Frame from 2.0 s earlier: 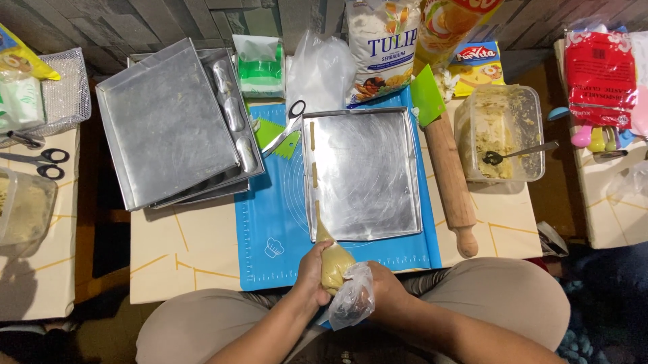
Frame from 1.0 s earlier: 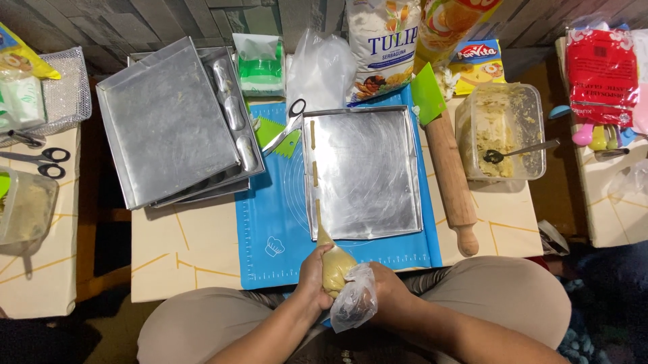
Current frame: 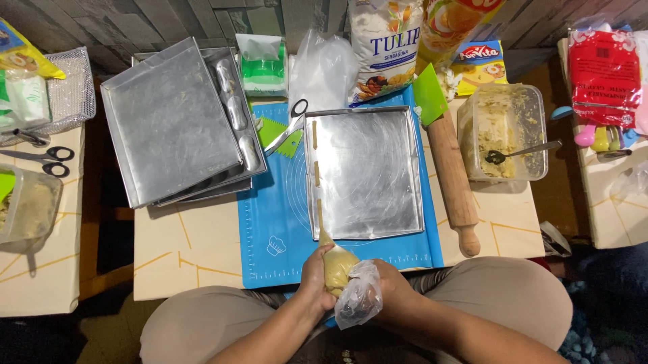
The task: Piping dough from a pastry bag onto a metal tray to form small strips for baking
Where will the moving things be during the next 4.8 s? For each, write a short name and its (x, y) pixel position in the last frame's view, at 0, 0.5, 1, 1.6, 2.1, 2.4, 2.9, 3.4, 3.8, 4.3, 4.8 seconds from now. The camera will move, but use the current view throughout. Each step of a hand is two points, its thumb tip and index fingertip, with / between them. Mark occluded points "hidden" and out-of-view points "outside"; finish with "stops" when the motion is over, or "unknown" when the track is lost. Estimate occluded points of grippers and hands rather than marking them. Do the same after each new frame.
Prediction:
dough-filled piping bag: (339, 268) (341, 263) (343, 258) (343, 249) (316, 217) (319, 218) (324, 209) (326, 208) (324, 218) (330, 207) (332, 206)
left hand: (329, 248)/(338, 254) (325, 239)/(336, 245) (327, 238)/(346, 243) (333, 226)/(349, 234) (299, 197)/(302, 186) (279, 191)/(303, 182) (300, 183)/(313, 184) (297, 189)/(298, 182) (295, 189)/(304, 186) (293, 194)/(310, 191) (293, 190)/(303, 191)
right hand: (351, 284)/(358, 277) (348, 279)/(356, 273) (351, 273)/(358, 267) (352, 270)/(359, 265) (351, 239)/(360, 194) (344, 255)/(367, 260) (333, 254)/(325, 220) (355, 228)/(362, 216) (353, 227)/(354, 259) (382, 216)/(344, 207) (360, 235)/(356, 194)

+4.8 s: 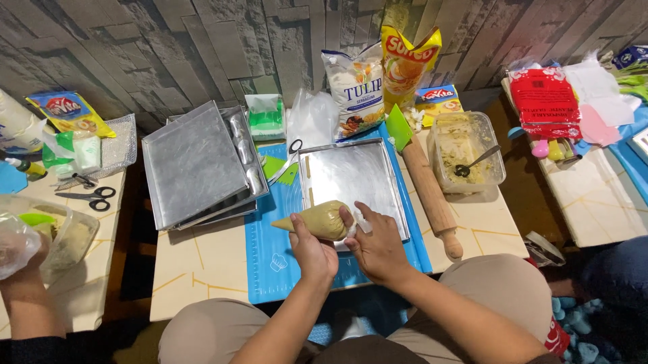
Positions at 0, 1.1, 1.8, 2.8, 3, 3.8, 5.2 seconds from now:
dough-filled piping bag: (323, 220) (380, 194) (388, 189) (353, 211) (348, 217) (334, 196) (335, 200)
shiny metal baking tray: (351, 190) (351, 190) (353, 213) (354, 220) stops
left hand: (291, 211)/(300, 215) (331, 207)/(326, 186) (312, 242)/(302, 220) (337, 192)/(342, 195) (347, 194)/(350, 202) (335, 182)/(336, 187) (337, 187)/(336, 193)
right hand: (345, 239)/(340, 205) (402, 185)/(386, 196) (414, 176)/(396, 186) (368, 218)/(365, 211) (350, 239)/(340, 241) (332, 195)/(336, 214) (338, 191)/(335, 214)

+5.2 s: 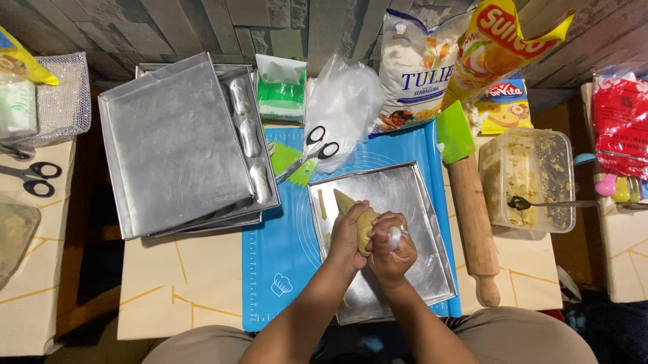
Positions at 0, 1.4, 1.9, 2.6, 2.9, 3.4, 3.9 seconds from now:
left hand: (367, 202)/(360, 204) (360, 204)/(356, 211) (360, 207)/(360, 216) (357, 210)/(360, 221) stops

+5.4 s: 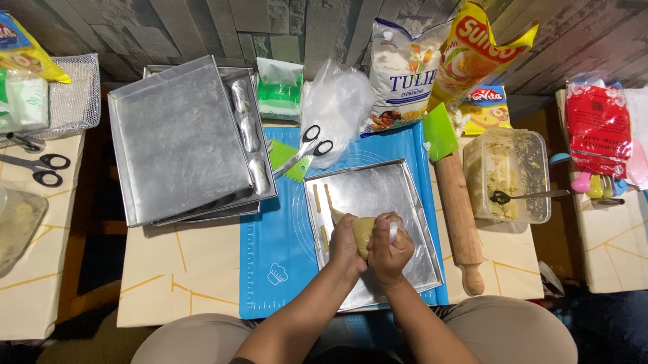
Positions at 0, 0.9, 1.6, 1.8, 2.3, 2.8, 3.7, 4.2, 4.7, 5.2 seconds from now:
dough-filled piping bag: (362, 231) (378, 251) (297, 238) (295, 233) (286, 215) (272, 201) (330, 248) stops
black-handled scissors: (303, 152) (303, 152) (303, 152) (303, 152) (305, 146) (303, 140) (384, 236) (381, 241) (380, 241) (409, 181)
left hand: (353, 216)/(360, 224) (384, 226)/(371, 215) (314, 251)/(307, 214) (311, 252)/(308, 215) (297, 232)/(288, 199) (290, 217)/(272, 188) (334, 265)/(341, 236) (336, 268)/(346, 236) (334, 271)/(344, 238) (335, 269)/(340, 235)
right hand: (381, 218)/(368, 251) (389, 286)/(373, 292) (325, 311)/(313, 293) (351, 252)/(343, 244) (335, 143)/(321, 130) (327, 126)/(322, 123) (390, 289)/(400, 247) (387, 294)/(396, 254) (388, 280)/(402, 254) (413, 206)/(426, 201)

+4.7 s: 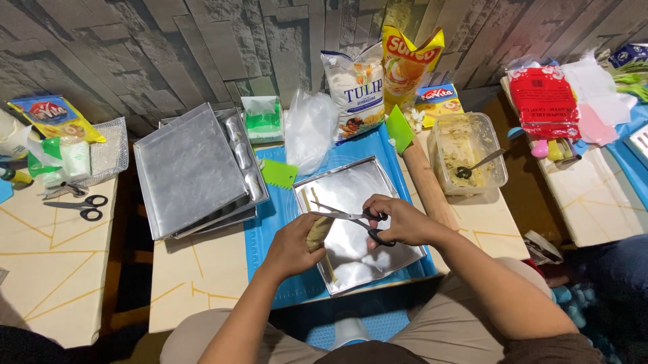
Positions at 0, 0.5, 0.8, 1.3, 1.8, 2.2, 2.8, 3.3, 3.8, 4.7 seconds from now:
dough-filled piping bag: (318, 233) (316, 230) (275, 209) (256, 209) (249, 209) (249, 207) (243, 208) (240, 209) (240, 208) (255, 206)
black-handled scissors: (353, 217) (376, 170) (401, 157) (380, 163) (389, 173) stops
left hand: (320, 249)/(324, 221) (320, 248)/(320, 219) (288, 218)/(277, 197) (273, 212)/(256, 191) (266, 213)/(250, 191) (267, 211)/(249, 190) (264, 210)/(243, 190) (262, 209)/(239, 190) (262, 207)/(236, 188) (271, 211)/(253, 188)
right hand: (365, 249)/(376, 227) (384, 192)/(395, 186) (408, 171)/(417, 169) (378, 176)/(380, 169) (302, 213)/(300, 205) (301, 208)/(303, 207) (308, 205)/(307, 202) (299, 208)/(301, 206) (391, 127)/(395, 125) (420, 125)/(422, 126)

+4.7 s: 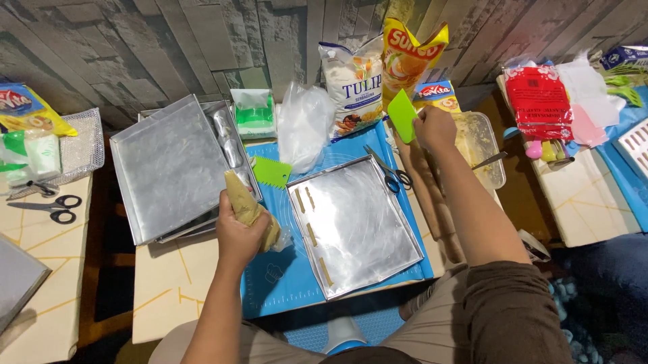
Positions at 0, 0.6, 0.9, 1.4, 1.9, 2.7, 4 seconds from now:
dough-filled piping bag: (249, 210) (266, 215) (257, 215) (250, 217) stops
green straight-edged dough scraper: (402, 115) (322, 176) (311, 177) (310, 182) (320, 200) (485, 121) (471, 153)
left hand: (267, 216)/(247, 191) (279, 222)/(269, 202) (270, 221)/(259, 201) (266, 219)/(253, 199) (263, 219)/(250, 199) (264, 222)/(248, 200) (269, 220)/(253, 200)
right hand: (418, 121)/(421, 122) (337, 164)/(330, 159) (327, 166)/(321, 161) (326, 168)/(322, 166) (333, 184)/(328, 182) (504, 128)/(505, 119) (475, 158)/(480, 152)

